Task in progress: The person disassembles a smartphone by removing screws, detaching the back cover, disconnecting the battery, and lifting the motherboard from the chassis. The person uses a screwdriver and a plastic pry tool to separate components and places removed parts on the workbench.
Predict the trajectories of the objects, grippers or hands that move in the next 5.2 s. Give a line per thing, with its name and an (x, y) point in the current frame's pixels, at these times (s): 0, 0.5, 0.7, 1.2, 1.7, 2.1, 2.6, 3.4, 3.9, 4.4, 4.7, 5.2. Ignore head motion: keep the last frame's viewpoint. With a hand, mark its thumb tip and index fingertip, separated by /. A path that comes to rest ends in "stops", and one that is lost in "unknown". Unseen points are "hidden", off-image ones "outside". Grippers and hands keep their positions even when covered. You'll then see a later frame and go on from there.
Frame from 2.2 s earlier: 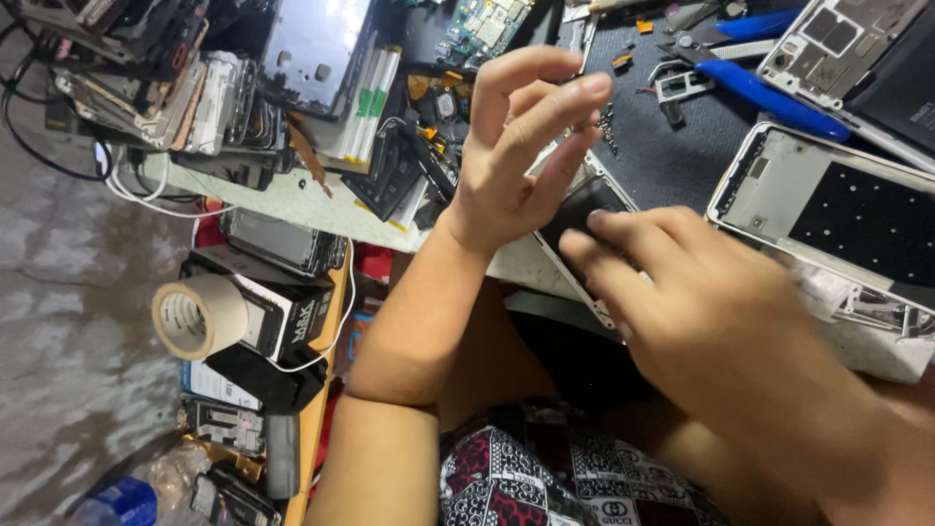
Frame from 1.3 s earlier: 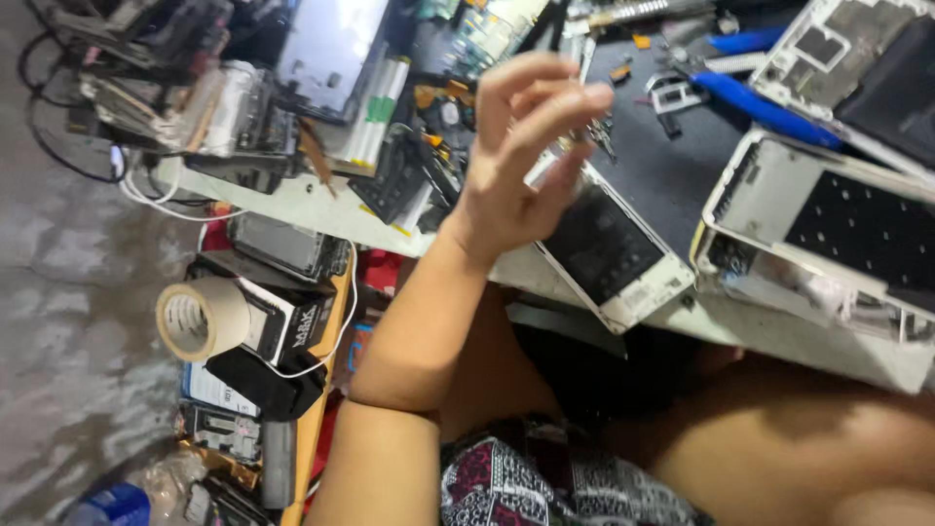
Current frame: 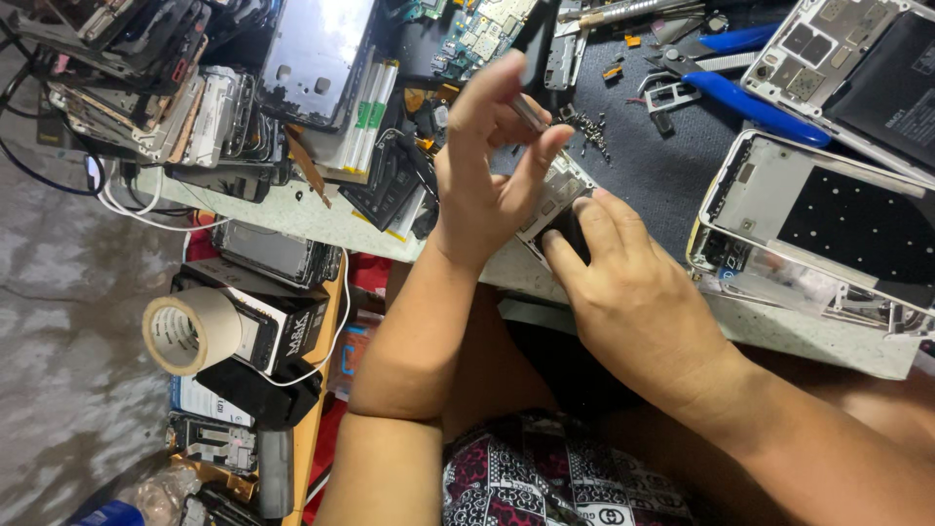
precision screwdriver with red cap: (529, 111) (500, 107) (510, 110) (534, 118) (515, 104) (539, 114) (530, 112) (508, 223) (541, 275) (536, 279) stops
opened white smartphone with black battery: (570, 219) (570, 216) (569, 216) (568, 218) (566, 219) (569, 219) (568, 217) (565, 223) (560, 227) stops
left hand: (569, 127)/(508, 60) (533, 113)/(472, 66) (540, 116)/(487, 70) (540, 131)/(525, 88) (547, 112)/(512, 60) (559, 126)/(531, 79) (541, 118)/(518, 69) (534, 241)/(515, 188) (522, 232)/(514, 212) stops
right hand: (581, 270)/(558, 228) (583, 268)/(560, 225) (584, 269)/(562, 225) (583, 266)/(560, 227) (582, 270)/(560, 226) (577, 267)/(558, 226) (579, 267)/(556, 226) (558, 275)/(566, 222) (567, 280)/(564, 225) (565, 284)/(559, 217) (560, 281)/(559, 211) (560, 278)/(546, 214)

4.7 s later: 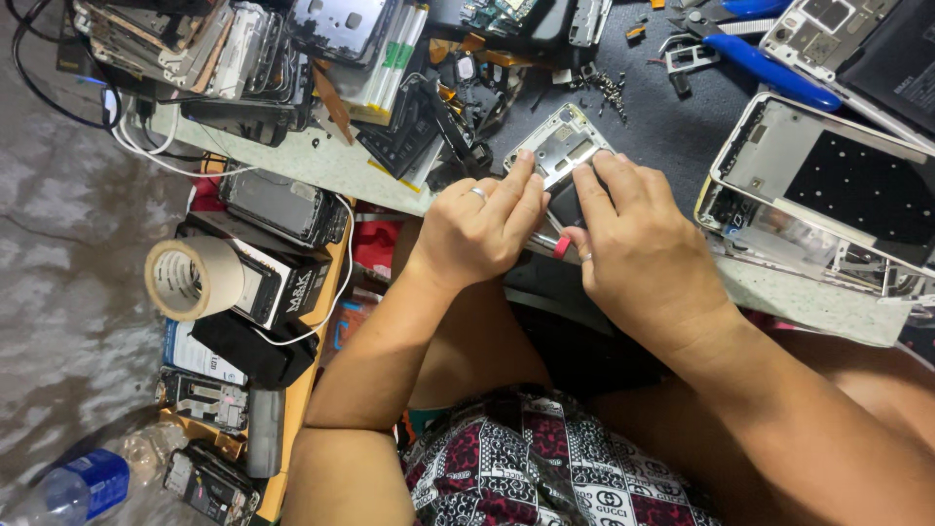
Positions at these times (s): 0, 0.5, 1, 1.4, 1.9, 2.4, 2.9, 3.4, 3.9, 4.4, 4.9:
precision screwdriver with red cap: (545, 241) (543, 240) (490, 122) (492, 84) (527, 118) (537, 126) (540, 127) (542, 128) (546, 120) (538, 119) (533, 125)
opened white smartphone with black battery: (573, 186) (571, 183) (584, 175) (588, 170) (593, 171) stops
left hand: (541, 193)/(531, 176) (541, 188)/(530, 173) (511, 138)/(518, 113) (506, 115)/(429, 59) (538, 125)/(518, 94) (546, 131)/(532, 104) (544, 131)/(532, 104) (552, 136)/(536, 104) (557, 125)/(540, 84) (542, 129)/(518, 90) (562, 138)/(516, 97)
right hand: (572, 241)/(578, 168) (572, 237)/(565, 170) (574, 233)/(560, 162) (594, 230)/(559, 159) (583, 226)/(561, 159) (582, 224)/(559, 157) (586, 224)/(558, 156) (585, 226)/(561, 157) (586, 228)/(567, 159) (581, 227)/(565, 154) (576, 235)/(568, 158)

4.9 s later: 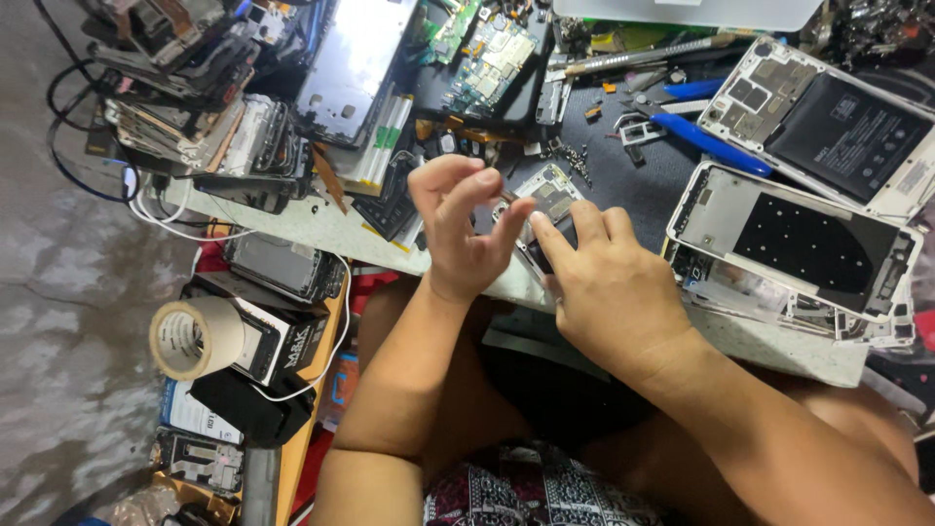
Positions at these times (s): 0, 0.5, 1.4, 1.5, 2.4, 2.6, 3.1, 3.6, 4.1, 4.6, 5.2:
precision screwdriver with red cap: (503, 191) (494, 190) (501, 184) (501, 184) (478, 180) (461, 183) (517, 276) (531, 299) (525, 297) (510, 298) (517, 297)
left hand: (530, 200)/(486, 171) (524, 198)/(478, 169) (514, 189)/(485, 165) (526, 192)/(480, 159) (506, 188)/(439, 160) (493, 189)/(436, 145) (526, 238)/(517, 217) (514, 236)/(510, 233) (516, 227)/(509, 222) (508, 244)/(504, 224) (498, 240)/(500, 220)
right hand: (549, 283)/(537, 217) (549, 283)/(542, 222) (554, 274)/(552, 244) (554, 276)/(550, 240) (552, 272)/(550, 220) (551, 272)/(549, 220) (553, 274)/(554, 221) (547, 274)/(545, 230) (549, 277)/(545, 228) (550, 276)/(542, 220) (549, 280)/(540, 231)

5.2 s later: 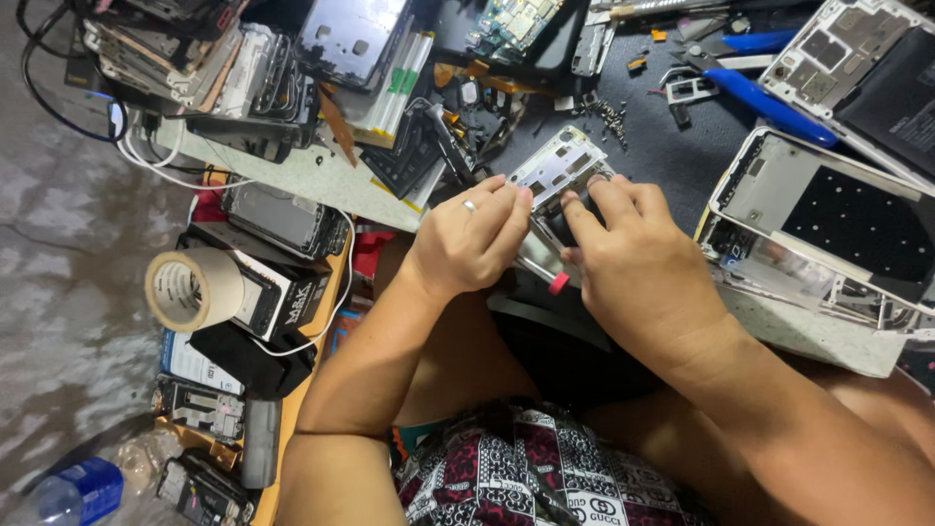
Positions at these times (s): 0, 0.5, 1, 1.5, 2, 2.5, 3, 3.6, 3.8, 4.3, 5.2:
precision screwdriver with red cap: (539, 272) (540, 280) (485, 261) (527, 259) (528, 254) (503, 265) (428, 212) (515, 109) (543, 103) hidden hidden
opened white smartphone with black battery: (579, 202) (580, 201) (577, 194) (585, 196) (587, 196) (587, 194) (586, 191) (592, 193) (594, 188) stops
silver motherboard cover plate: (557, 165) (563, 166) (583, 172) stops
left hand: (523, 209)/(527, 187) (526, 228)/(534, 200) (511, 201)/(492, 187) (521, 214)/(521, 189) (521, 200)/(518, 178) (527, 218)/(508, 189) (454, 213)/(482, 181) (551, 124)/(496, 63) (569, 112)/(534, 60) (581, 114)/(562, 67) (589, 117)/(600, 54)
right hand: (574, 255)/(570, 201) (577, 249)/(573, 192) (578, 250)/(569, 189) (579, 245)/(569, 191) (585, 247)/(576, 190) (584, 247)/(564, 183) (583, 247)/(563, 183) (589, 247)/(569, 189) (588, 242)/(571, 189) (591, 237)/(573, 187) (587, 233)/(573, 183)

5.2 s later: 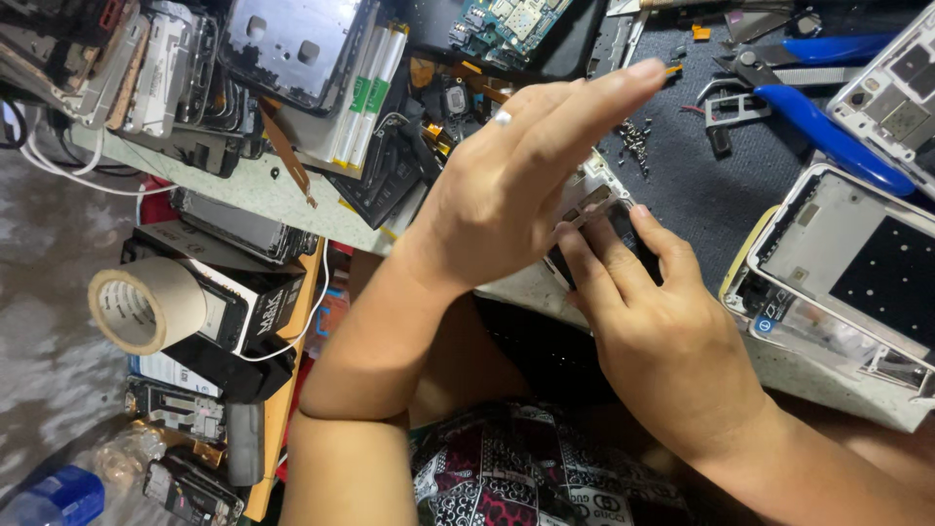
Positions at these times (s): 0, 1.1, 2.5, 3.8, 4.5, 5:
precision screwdriver with red cap: hidden (563, 128) (557, 125) (584, 126) (557, 111) (432, 224)
left hand: (596, 152)/(620, 94) (586, 135)/(582, 65) (600, 137)/(556, 73) (608, 144)/(579, 86) (594, 128)/(544, 43) (485, 213)/(375, 214)

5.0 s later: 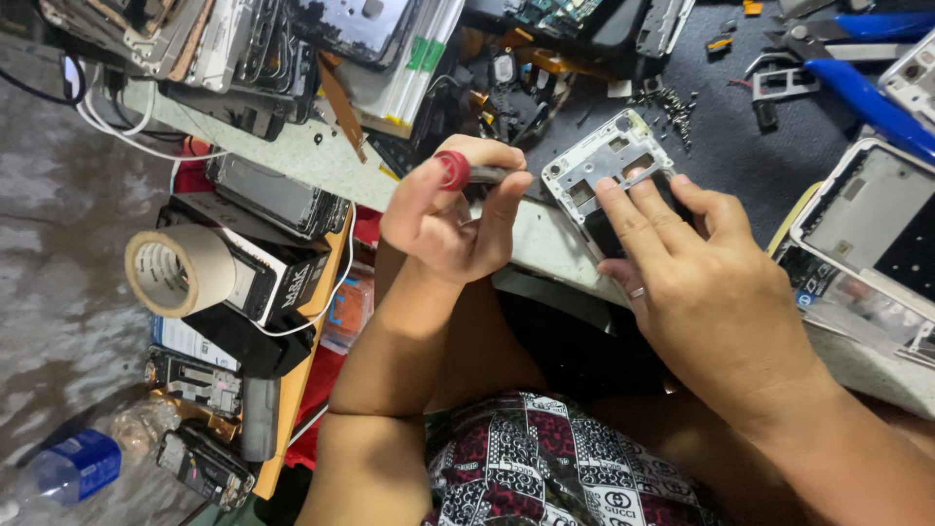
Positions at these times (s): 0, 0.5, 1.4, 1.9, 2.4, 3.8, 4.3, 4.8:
precision screwdriver with red cap: (479, 174) (500, 168) (579, 277) (508, 194) (439, 173) (505, 230) (477, 212) (481, 211)
silver motherboard cover plate: (606, 162) (606, 162) (622, 163) (577, 96) (513, 78) (494, 114) (507, 99) (505, 107)
left hand: (527, 173)/(431, 153) (537, 173)/(478, 151) (555, 197)/(567, 186) (525, 142)/(513, 109) (474, 135)/(460, 114) (494, 173)/(497, 149) (483, 168)/(473, 148) (497, 197)/(506, 173)
right hand: (610, 269)/(603, 183) (614, 276)/(615, 172) (617, 261)/(616, 208) (611, 267)/(611, 197) (611, 274)/(610, 206) (593, 285)/(611, 202) stops

